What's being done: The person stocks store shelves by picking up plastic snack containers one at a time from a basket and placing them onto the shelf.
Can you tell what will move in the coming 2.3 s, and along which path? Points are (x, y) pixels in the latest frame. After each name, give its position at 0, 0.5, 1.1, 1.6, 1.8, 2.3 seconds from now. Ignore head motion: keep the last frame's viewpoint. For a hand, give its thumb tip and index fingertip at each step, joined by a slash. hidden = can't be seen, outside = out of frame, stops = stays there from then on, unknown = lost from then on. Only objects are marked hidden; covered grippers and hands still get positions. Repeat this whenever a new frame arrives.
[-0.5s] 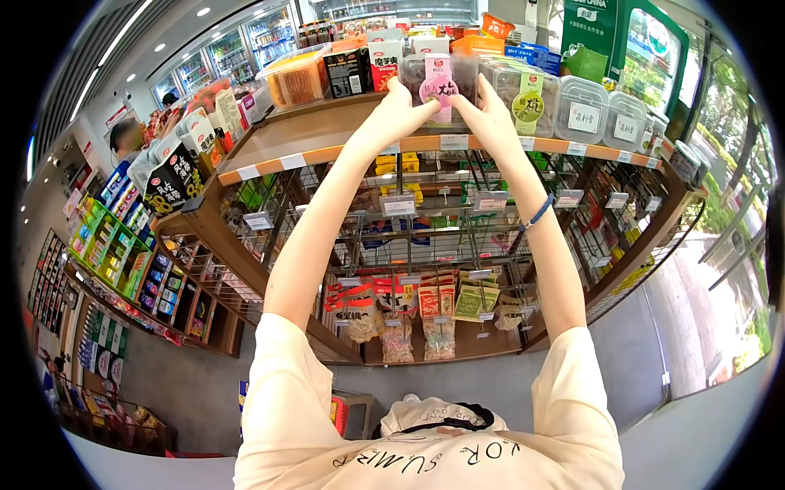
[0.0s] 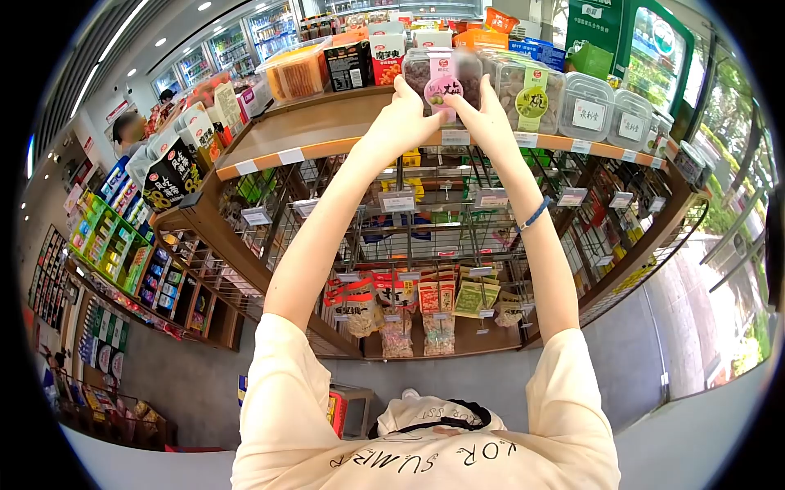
left hand: (451, 114)/(392, 79) (452, 118)/(397, 80) (440, 124)/(387, 76) (430, 409)/(425, 395) (464, 417)/(459, 399) (470, 441)/(467, 422)
right hand: (445, 96)/(484, 78) (450, 102)/(487, 78) (457, 157)/(481, 103) (511, 426)/(516, 424) (511, 416)/(515, 412) (467, 390)/(469, 379)

